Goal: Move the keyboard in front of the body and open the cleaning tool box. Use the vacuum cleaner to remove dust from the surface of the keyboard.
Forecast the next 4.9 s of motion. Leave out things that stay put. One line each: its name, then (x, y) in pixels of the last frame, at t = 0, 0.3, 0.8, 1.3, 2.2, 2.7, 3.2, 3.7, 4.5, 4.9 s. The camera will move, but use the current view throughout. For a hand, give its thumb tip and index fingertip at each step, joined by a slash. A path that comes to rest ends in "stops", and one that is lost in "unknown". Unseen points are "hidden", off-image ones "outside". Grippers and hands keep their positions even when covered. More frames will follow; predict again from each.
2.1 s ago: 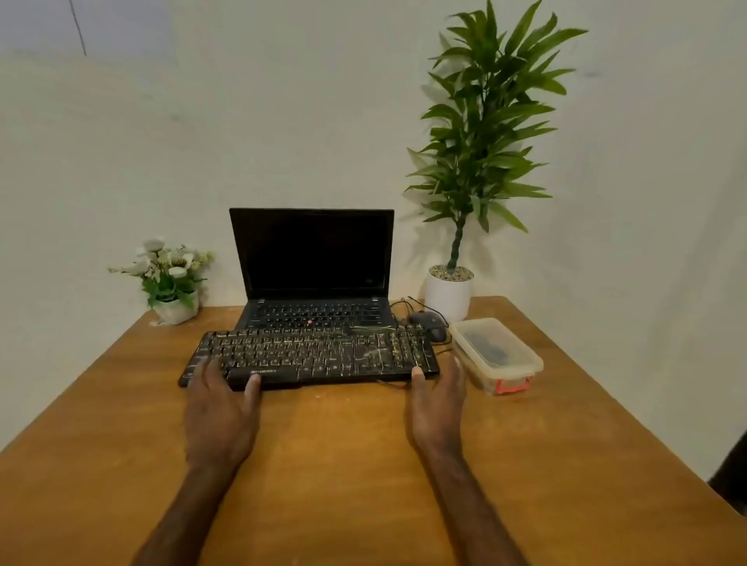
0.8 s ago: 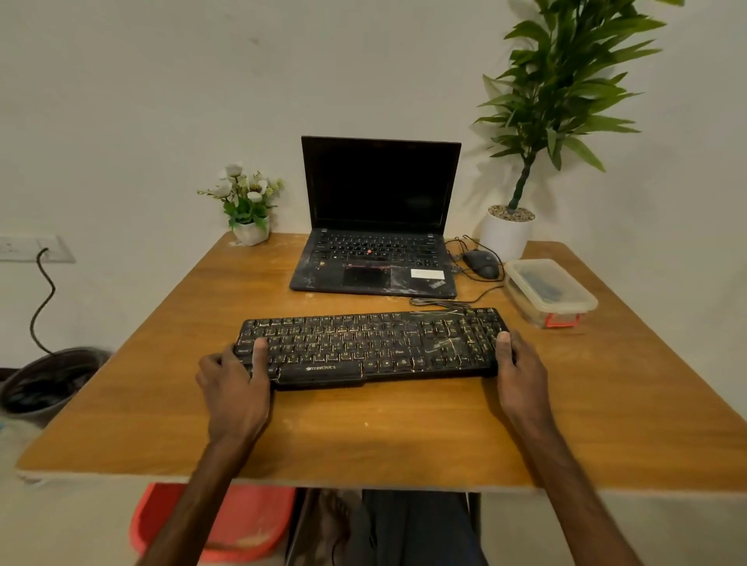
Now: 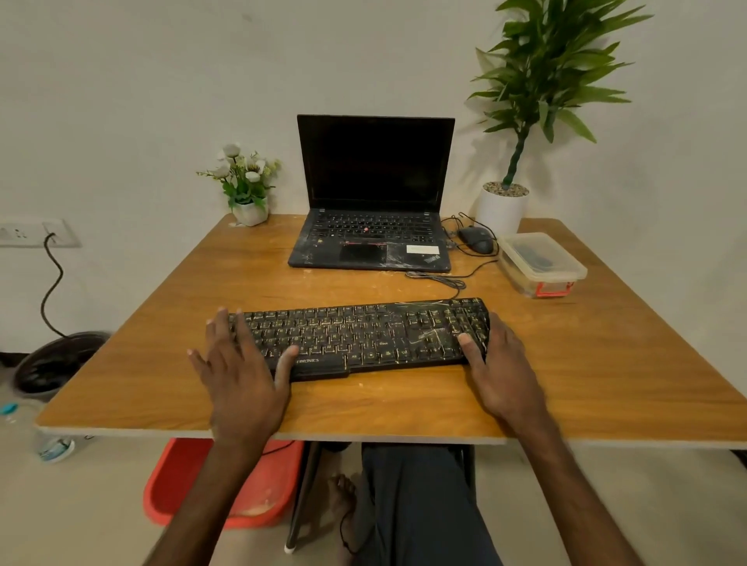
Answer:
black external keyboard: (356, 337) (337, 340) stops
clear plastic box with red latches: (540, 271) (540, 271) (538, 271) (549, 332) (553, 350) (550, 357) (572, 353) (566, 351) (568, 360) (568, 360)
clear plastic lid: (543, 257) (543, 257) (542, 259) (550, 317) (559, 331) (561, 332) (632, 326) (610, 327) (633, 346) (633, 346)
black handheld cleaner with brush: hidden hidden hidden hidden hidden (568, 340) (568, 340) (568, 340) (557, 339) (557, 323)
left hand: (294, 347)/(242, 318) (466, 379)/(438, 314) (514, 365)/(505, 321) (541, 384)/(521, 312) (555, 393)/(530, 320) (568, 388)/(532, 322) (573, 390)/(534, 328) (569, 387)/(537, 331) (527, 377)/(522, 344) (514, 367)/(514, 348)
right hand: (464, 333)/(492, 310) (492, 314)/(511, 291) (522, 297)/(535, 270) (539, 351)/(547, 329) (561, 364)/(567, 344) (566, 350)/(566, 338) (711, 319)/(665, 331) (610, 309)/(613, 303) (546, 347)/(558, 338) (547, 335)/(569, 299)

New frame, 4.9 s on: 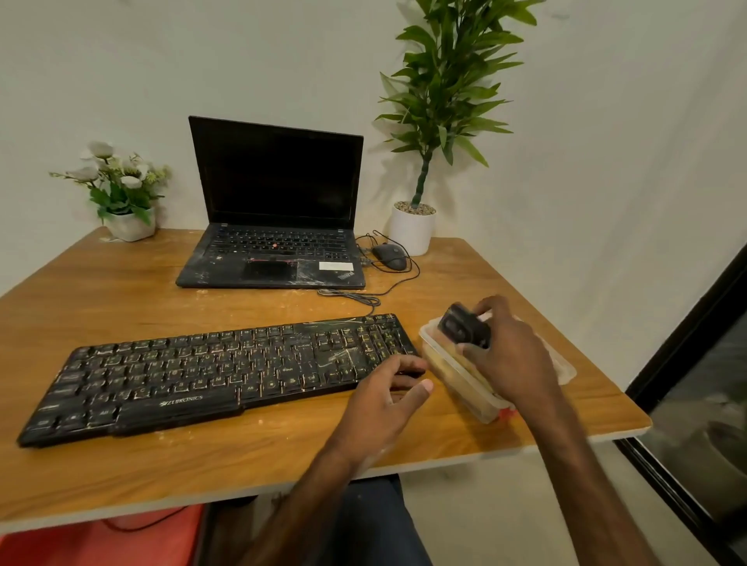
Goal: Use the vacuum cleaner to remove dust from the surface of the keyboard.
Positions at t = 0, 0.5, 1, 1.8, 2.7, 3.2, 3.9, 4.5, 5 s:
black external keyboard: (233, 372) (233, 372) (233, 372) (233, 372) (220, 376) (160, 402) stops
black handheld cleaner with brush: (466, 328) (431, 339) (407, 346) (416, 355) (412, 361) (391, 367) (320, 332) (327, 335) (338, 381)
left hand: (429, 381)/(429, 361) (431, 381)/(395, 315) (422, 373)/(389, 327) (430, 399)/(392, 325) (369, 400)/(360, 308) (364, 438)/(332, 329) (361, 430)/(331, 364) (358, 429)/(327, 361) (358, 426)/(328, 356)
right hand: (459, 345)/(476, 308) (439, 334)/(466, 307) (410, 344)/(432, 316) (406, 357)/(433, 326) (408, 371)/(424, 331) (403, 372)/(422, 330) (364, 363)/(372, 306) (360, 362)/(360, 307) (373, 426)/(382, 364)

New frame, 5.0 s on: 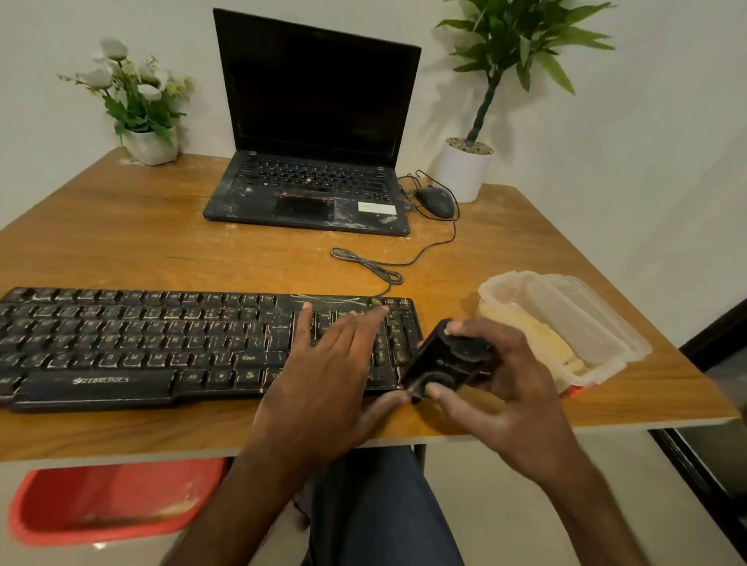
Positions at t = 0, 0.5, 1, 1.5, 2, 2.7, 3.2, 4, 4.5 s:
black handheld cleaner with brush: (446, 361) (478, 373) (472, 369) (476, 337) (462, 335) (435, 287) (435, 277) (427, 266) (441, 295)
right hand: (433, 395)/(457, 329) (457, 402)/(488, 342) (448, 397)/(491, 340) (474, 343)/(501, 297) (447, 356)/(483, 290) (424, 306)/(434, 248) (429, 284)/(447, 233) (412, 287)/(430, 231) (428, 315)/(457, 259)

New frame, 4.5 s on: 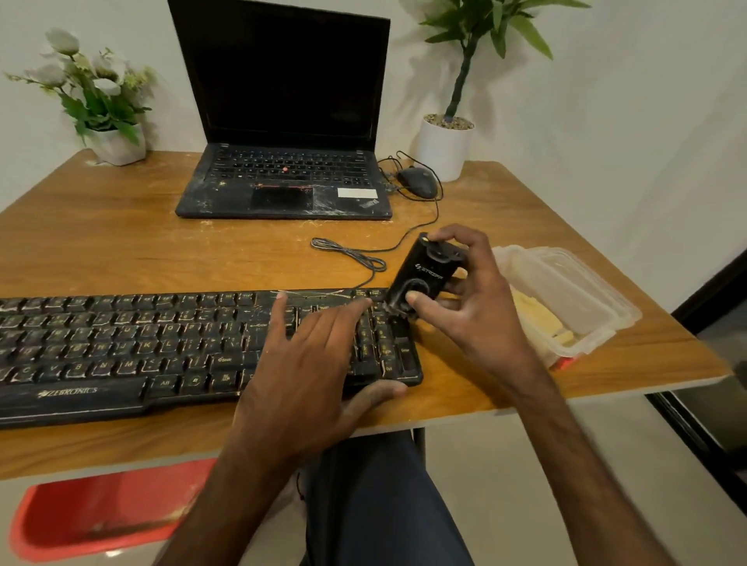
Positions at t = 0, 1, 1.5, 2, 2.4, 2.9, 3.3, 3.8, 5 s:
black handheld cleaner with brush: (423, 275) (447, 335) (440, 299) (429, 269) (425, 278) (420, 265) (429, 274) (425, 283) (419, 370)
left hand: (405, 376)/(363, 304) (400, 366)/(361, 307) (402, 367)/(364, 308) (404, 369)/(361, 309) (406, 369)/(362, 310) (403, 367)/(362, 310) (403, 366)/(362, 309) (402, 364)/(361, 307) (348, 352)/(341, 277)
right hand: (411, 297)/(436, 237) (436, 361)/(459, 291) (423, 320)/(456, 262) (412, 288)/(441, 231) (408, 299)/(427, 239) (406, 286)/(412, 227) (413, 294)/(426, 236) (409, 304)/(420, 245) (400, 401)/(413, 332)

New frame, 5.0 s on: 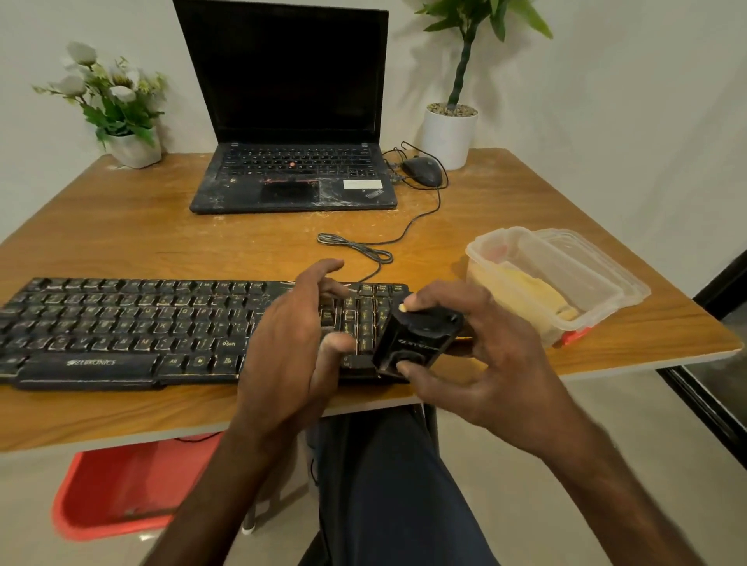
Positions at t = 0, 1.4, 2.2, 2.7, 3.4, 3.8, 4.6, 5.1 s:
black external keyboard: (190, 329) (167, 334) (163, 334) (163, 334) (166, 334) stops
black handheld cleaner with brush: (417, 338) (399, 340) (394, 300) (395, 313) (394, 271) (392, 286) (417, 280) (424, 279)
left hand: (348, 319)/(344, 257) (320, 311)/(329, 253) (329, 309)/(331, 252) (335, 308)/(333, 253) (348, 314)/(337, 257) (352, 313)/(338, 257) (364, 316)/(344, 262) (367, 315)/(343, 262)
right hand: (401, 370)/(408, 300) (392, 370)/(387, 302) (390, 327)/(383, 264) (392, 340)/(385, 276) (384, 296)/(387, 235) (386, 306)/(384, 244) (409, 290)/(423, 230) (414, 288)/(417, 266)

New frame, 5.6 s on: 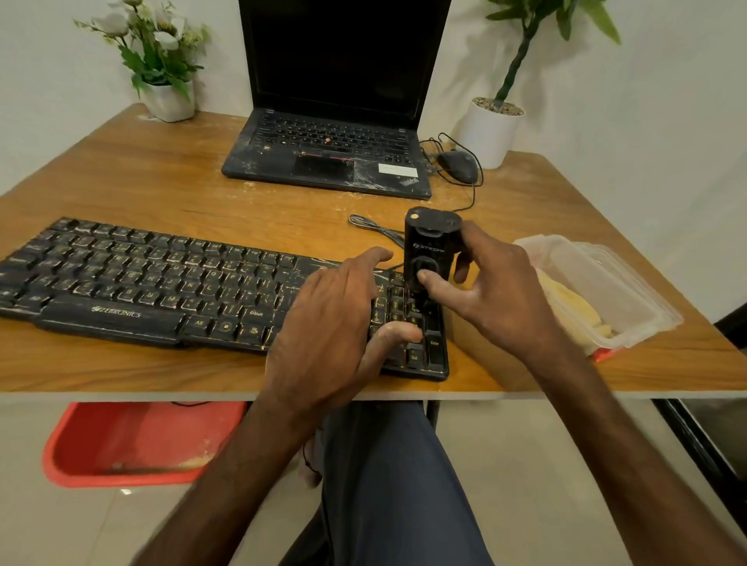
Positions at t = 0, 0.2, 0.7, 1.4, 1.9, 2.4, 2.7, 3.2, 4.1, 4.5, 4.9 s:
black handheld cleaner with brush: (431, 252) (429, 267) (445, 279) (436, 241) (434, 232) (430, 248) (428, 247) (438, 239) (426, 242) (443, 234) (465, 254)
left hand: (420, 306)/(385, 249) (421, 309)/(384, 250) (420, 310)/(388, 246) (419, 303)/(384, 247) (416, 303)/(385, 246) (416, 300)/(380, 245) (416, 300)/(381, 244) (415, 298)/(379, 245) (413, 301)/(379, 243) (416, 299)/(381, 247) (412, 292)/(384, 249)
right hand: (421, 270)/(433, 227) (422, 286)/(426, 237) (431, 304)/(441, 251) (422, 260)/(436, 210) (427, 255)/(444, 210) (421, 270)/(433, 226) (419, 270)/(428, 229) (431, 259)/(439, 208) (416, 258)/(431, 215) (429, 249)/(448, 206) (455, 275)/(464, 222)

